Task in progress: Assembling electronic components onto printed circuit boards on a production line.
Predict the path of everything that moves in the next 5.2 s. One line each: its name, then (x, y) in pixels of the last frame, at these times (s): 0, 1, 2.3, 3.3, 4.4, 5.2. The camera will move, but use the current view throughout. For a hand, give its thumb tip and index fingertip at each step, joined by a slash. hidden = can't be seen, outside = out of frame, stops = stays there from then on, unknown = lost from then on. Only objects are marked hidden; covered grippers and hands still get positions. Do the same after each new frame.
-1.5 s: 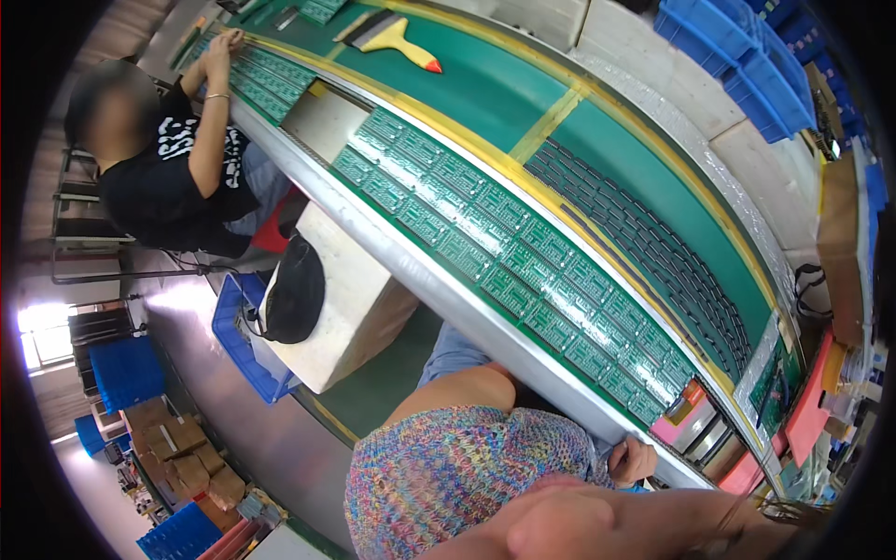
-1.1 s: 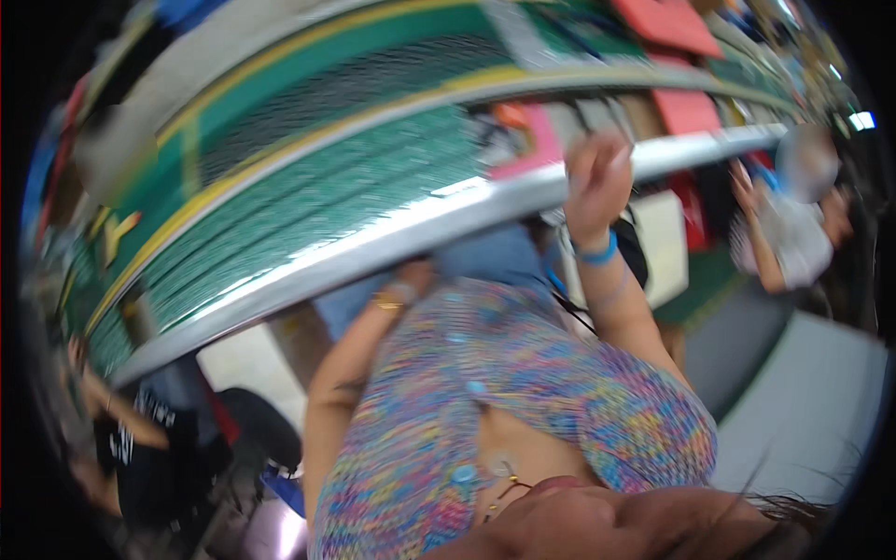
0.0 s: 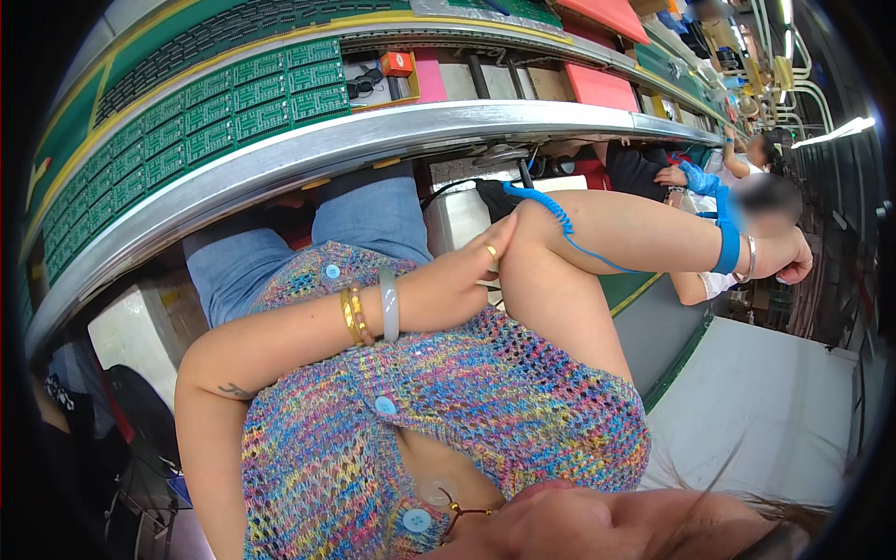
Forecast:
black IC chip: hidden (320, 27) (328, 41) (334, 38) stops
black IC chip: hidden hidden hidden hidden (303, 22) (338, 65)
left hand: (480, 291)/(530, 215) (311, 43)/(313, 33) (313, 62)/(317, 50) (319, 59)/(324, 46) (294, 36)/(297, 23) (327, 84)/(330, 66)
right hand: (834, 240)/(846, 248) (367, 164)/(359, 144) (365, 179)/(359, 142) stops

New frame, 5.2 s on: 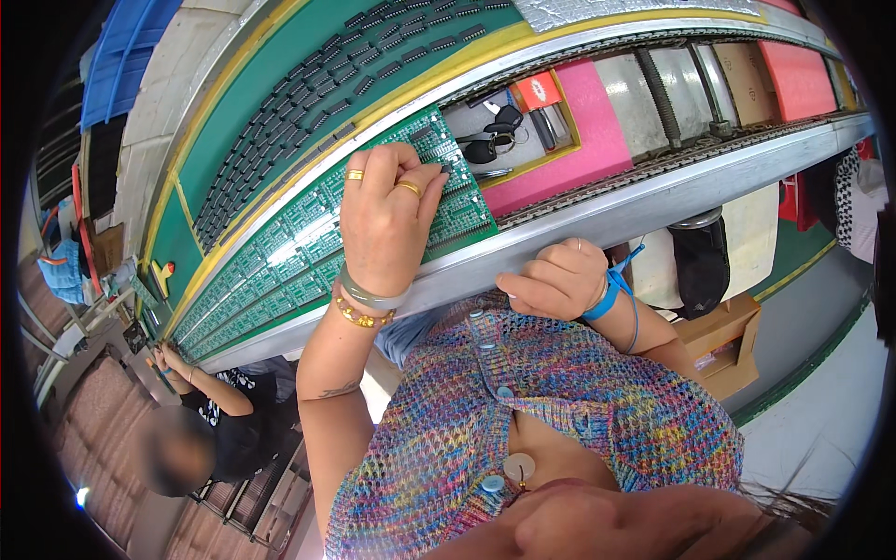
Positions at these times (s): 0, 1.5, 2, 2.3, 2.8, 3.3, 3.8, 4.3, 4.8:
black IC chip: hidden hidden hidden (332, 139) (360, 169) stops
black IC chip: hidden hidden hidden hidden hidden hidden (318, 147) (383, 201) (383, 204)
left hand: (440, 182)/(435, 170) (460, 221)/(459, 207) (414, 210)/(419, 196) (333, 149)/(325, 139) (361, 176)/(355, 170) (361, 181)/(359, 169) (319, 161)/(312, 152) (376, 212)/(373, 202) (377, 214)/(374, 204)

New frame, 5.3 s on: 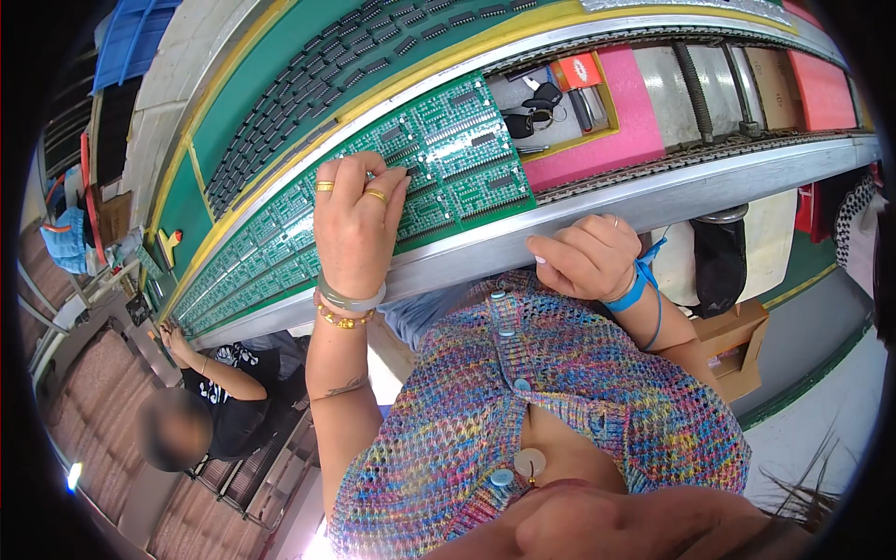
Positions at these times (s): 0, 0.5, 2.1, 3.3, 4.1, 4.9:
left hand: (403, 184)/(401, 173) (401, 180)/(403, 169) (422, 219)/(420, 209) (332, 171)/(326, 164) (336, 180)/(333, 170) (350, 211)/(343, 201)

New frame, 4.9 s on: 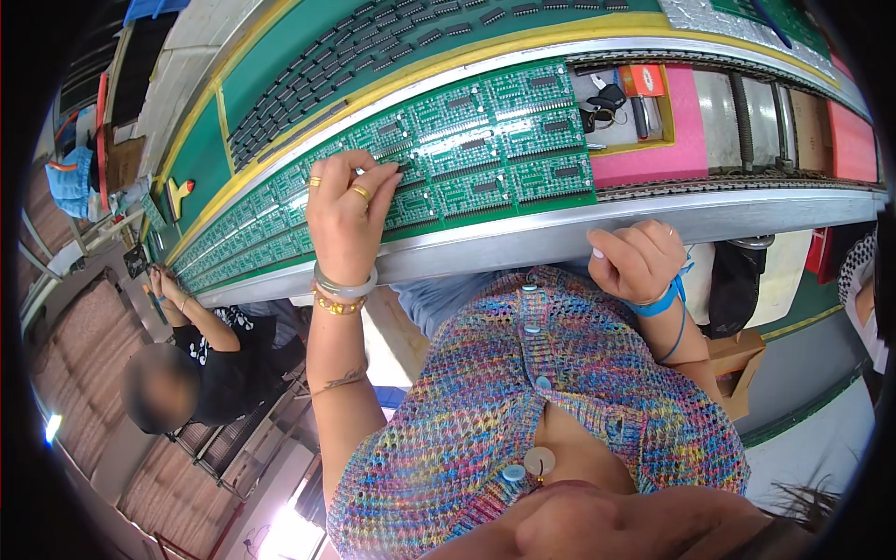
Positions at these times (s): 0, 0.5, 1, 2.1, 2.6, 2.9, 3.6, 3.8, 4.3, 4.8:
green circuit board panel: (462, 148) (462, 148) (462, 148) (462, 148) (462, 148) (462, 148) (709, 129) (781, 129) stops
green circuit board panel: (300, 211) (300, 211) (300, 211) (300, 211) (300, 211) (302, 205) (367, 170) (384, 175) stops
black IC chip: hidden hidden hidden hidden hidden hidden hidden hidden (360, 115) (430, 113)
left hand: (395, 179)/(391, 167) (394, 178)/(393, 165) (392, 186)/(394, 174) (406, 216)/(404, 204) (409, 225)/(412, 206) (319, 233)/(300, 214) (367, 246)/(339, 218) (341, 159)/(329, 147) (356, 123)/(348, 115) (428, 123)/(429, 111)
right hand: (595, 247)/(588, 232) (594, 245)/(586, 231) (593, 245)/(585, 230) (595, 242)/(587, 228) (598, 239)/(588, 228) (495, 271)/(483, 221) (623, 208)/(666, 143) (603, 220)/(618, 180) (523, 247)/(515, 223) (515, 253)/(510, 229)

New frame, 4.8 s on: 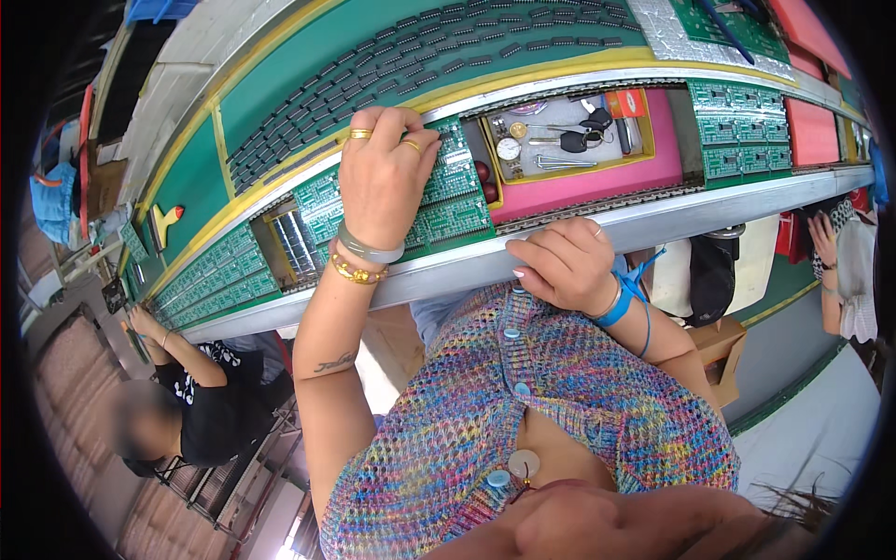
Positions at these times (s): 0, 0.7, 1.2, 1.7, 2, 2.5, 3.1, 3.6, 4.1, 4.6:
black IC chip: hidden hidden hidden (328, 147) (356, 152) (455, 174) (453, 172) (462, 171) stops
black IC chip: hidden hidden hidden hidden hidden hidden hidden hidden (321, 151) (446, 213)
left hand: (434, 147)/(436, 136) (434, 148)/(434, 139) (432, 148)/(432, 139) (324, 160)/(318, 144) (351, 163)/(345, 153) (446, 186)/(449, 174) (450, 186)/(449, 179) (459, 181)/(456, 173) (316, 160)/(312, 148) (431, 215)/(433, 210)

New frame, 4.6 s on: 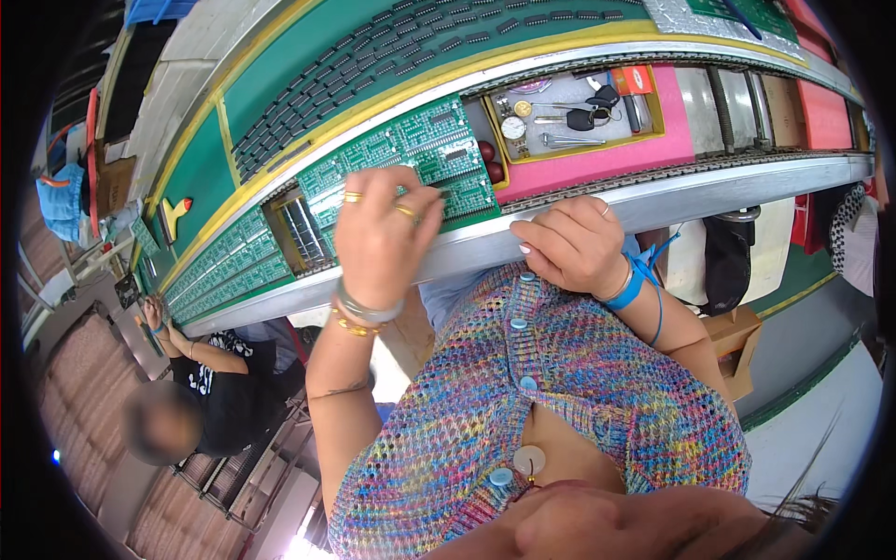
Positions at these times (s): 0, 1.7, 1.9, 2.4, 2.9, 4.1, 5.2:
black IC chip: (444, 195) hidden (478, 192) stops

